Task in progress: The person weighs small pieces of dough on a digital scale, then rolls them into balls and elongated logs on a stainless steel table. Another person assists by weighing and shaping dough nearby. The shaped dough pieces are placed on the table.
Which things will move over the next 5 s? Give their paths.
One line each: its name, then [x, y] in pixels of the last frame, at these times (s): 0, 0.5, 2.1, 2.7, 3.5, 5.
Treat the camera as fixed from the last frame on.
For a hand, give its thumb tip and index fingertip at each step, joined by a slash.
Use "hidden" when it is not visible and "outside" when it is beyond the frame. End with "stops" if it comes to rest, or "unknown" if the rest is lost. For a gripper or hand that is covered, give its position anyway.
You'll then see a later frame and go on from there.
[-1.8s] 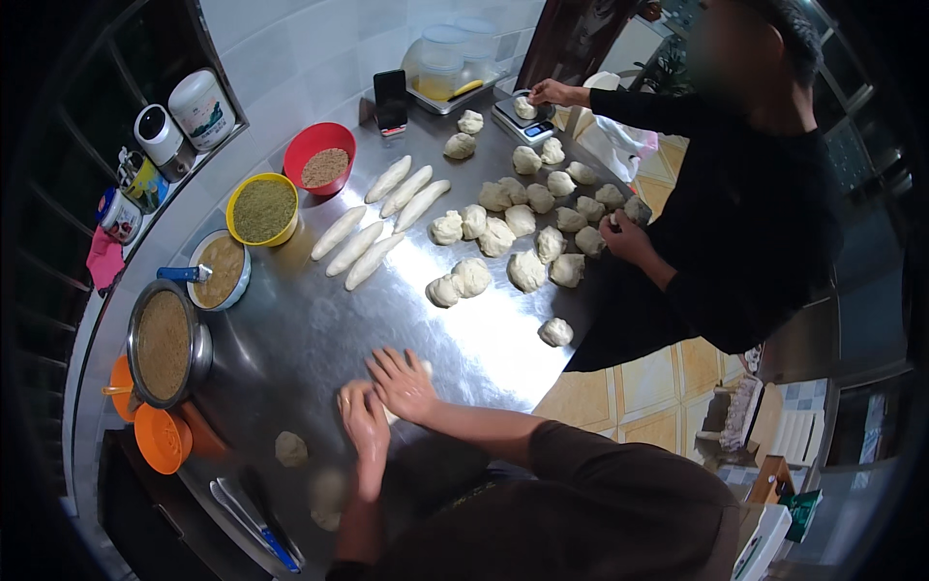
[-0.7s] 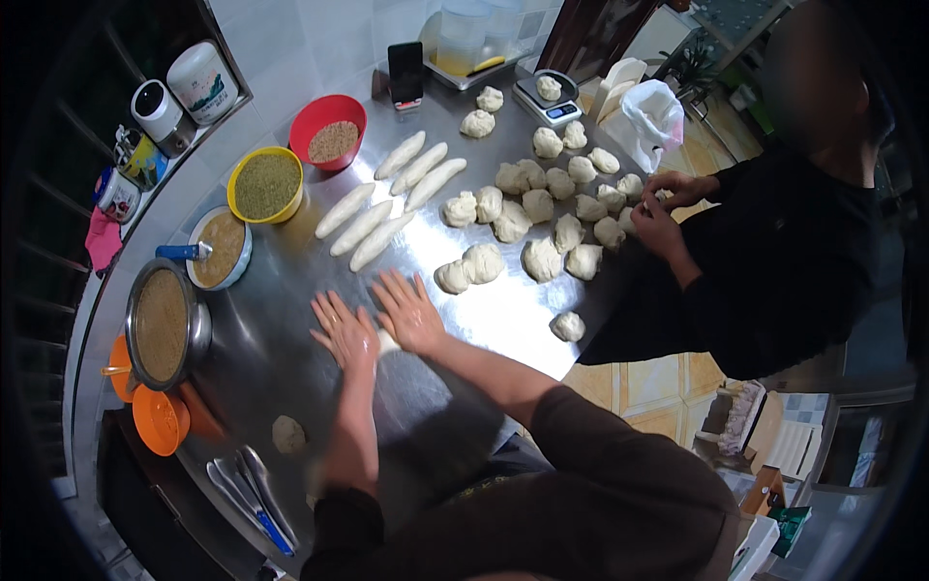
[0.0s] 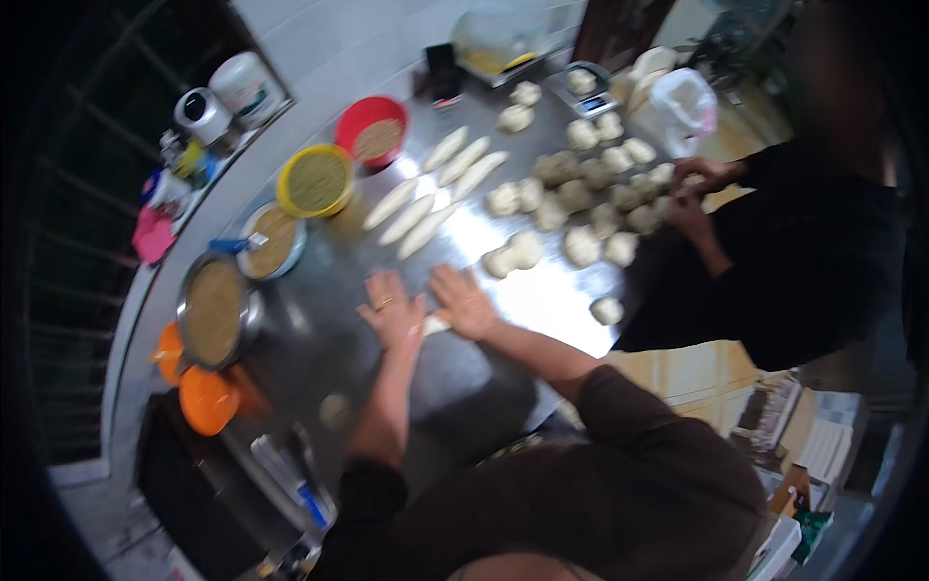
dough log: [433, 324] [449, 345] [450, 346] [442, 323] [443, 246] [443, 246]
dough piece: [335, 411] [335, 411] [335, 411] [335, 411] [337, 403] [452, 361]
dough ball: [504, 199] [504, 199] [504, 199] [504, 199] [500, 198] [542, 316]
left hand: [418, 296]/[392, 273] [449, 356]/[433, 331] [441, 364]/[426, 338] [433, 342]/[424, 330] [346, 396]/[322, 387] [464, 367]/[454, 352]
right hand: [436, 315]/[434, 282] [462, 351]/[450, 325] [607, 167]/[620, 132] [475, 309]/[461, 299] [506, 204]/[501, 186] [533, 298]/[520, 276]

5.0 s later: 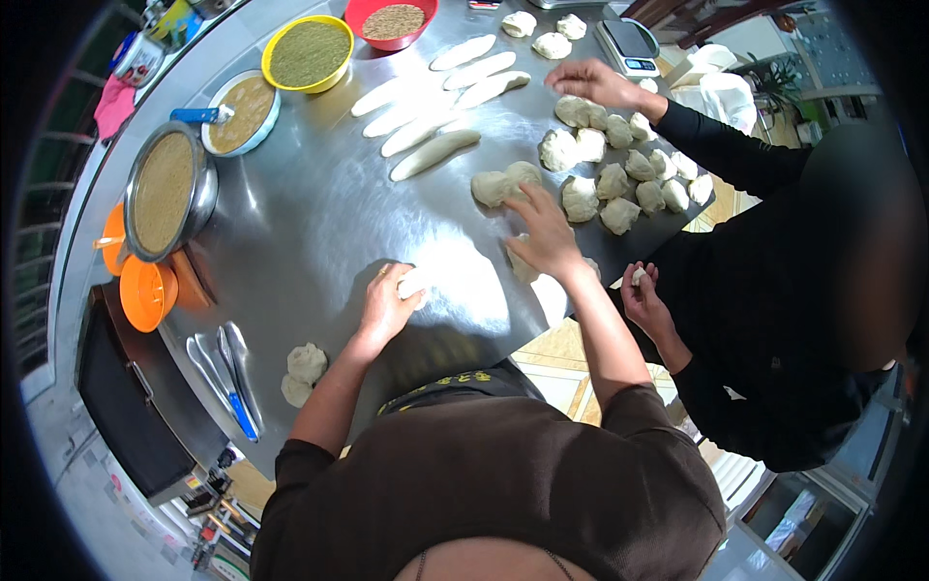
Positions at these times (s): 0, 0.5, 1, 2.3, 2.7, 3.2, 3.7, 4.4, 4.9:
dough piece: [411, 283] [437, 309] [419, 279] [406, 312] [402, 295] [412, 292] [422, 289] stops
dough log: [389, 93] [389, 93] [389, 93] [389, 93] [389, 93] [389, 93] [389, 93] [352, 112] [355, 113]
left hand: [420, 291]/[413, 272] [439, 321]/[427, 303] [429, 283]/[418, 271] [403, 319]/[402, 318] [441, 272]/[434, 244] [432, 232]/[417, 198] [376, 146]/[358, 124] [344, 127]/[338, 114] [382, 135]/[373, 125]
right hand: [514, 235]/[507, 208] [481, 271]/[477, 250] [414, 240]/[416, 239] [405, 283]/[409, 280] [408, 285]/[413, 259] [411, 245]/[419, 209] [444, 116]/[429, 92] [386, 102]/[373, 88] [421, 111]/[411, 98]

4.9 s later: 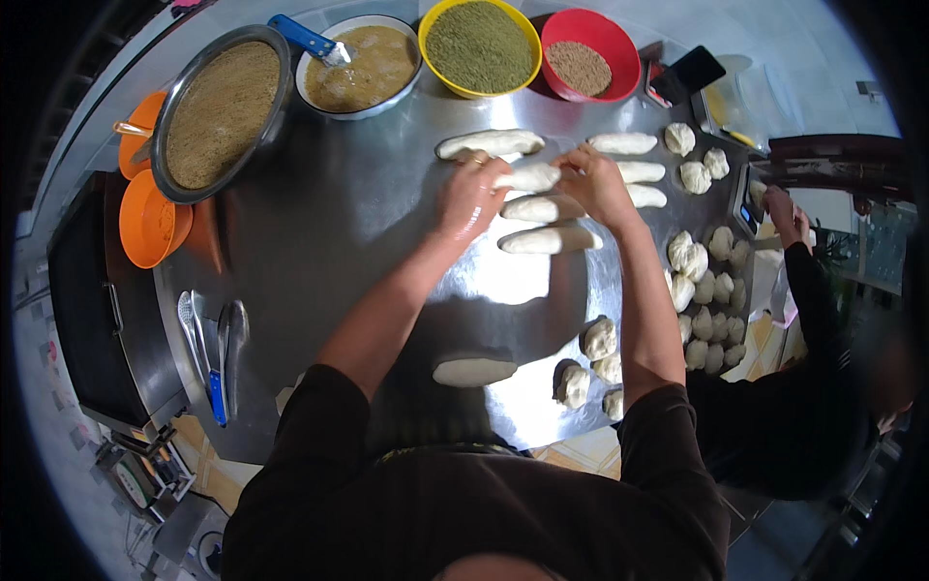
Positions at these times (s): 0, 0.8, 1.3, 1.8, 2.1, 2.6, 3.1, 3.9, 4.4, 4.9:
dough log: [550, 240] [550, 240] [550, 240] [550, 240] [550, 240] [550, 240] [541, 238] [485, 251] stops
dough log: [491, 144] [491, 144] [486, 141] [468, 146] stops
dough log: [528, 177] [489, 176] [489, 176] [489, 176] [498, 173] [484, 180] stops
dough log: [543, 208] [543, 207] [498, 207] [498, 207] [498, 207] [492, 210] [480, 219] stops
dough log: [621, 142] [621, 142] [621, 142] [621, 142] [621, 142] [621, 142] [621, 142] [621, 142] [582, 142] [577, 145]
left hand: [507, 185]/[503, 169] [508, 223]/[509, 208] [462, 162]/[450, 139] [442, 158]/[437, 143] [480, 186]/[472, 167] [464, 213]/[457, 188] [480, 254]/[485, 224] [547, 188]/[542, 176] [557, 143]/[557, 130] [599, 179]/[598, 164]
right hand: [558, 181]/[555, 161] [569, 218]/[568, 196] [538, 143]/[545, 119] [521, 145]/[528, 125] [532, 179]/[538, 159] [525, 205]/[536, 185] [550, 232]/[553, 206] [641, 174]/[643, 148] [608, 152]/[602, 134] [647, 182]/[643, 172]

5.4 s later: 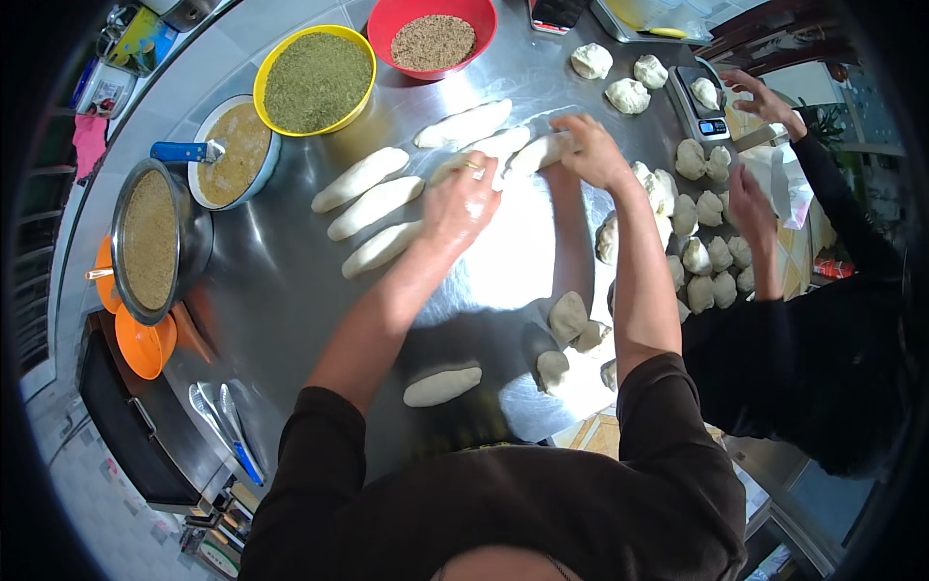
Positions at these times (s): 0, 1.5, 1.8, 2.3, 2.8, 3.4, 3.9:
dough piece: [443, 385] [436, 363] [427, 410] [424, 391] [421, 384] [516, 228] [516, 228]
dough log: [537, 154] [491, 198] stops
dough ball: [314, 436] [314, 436] [314, 436] [314, 436] [314, 436] [314, 436] [390, 413]
left hand: [496, 195]/[488, 168] [449, 321]/[433, 286] [449, 409]/[439, 376] [422, 398]/[403, 366] [407, 383]/[400, 357] [407, 325]/[387, 298] [384, 418]/[372, 411]
right hand: [564, 149]/[550, 123] [462, 319]/[470, 290] [453, 408]/[458, 378] [443, 398]/[439, 365] [450, 385]/[435, 365] [547, 259]/[542, 235] [432, 394]/[419, 395]

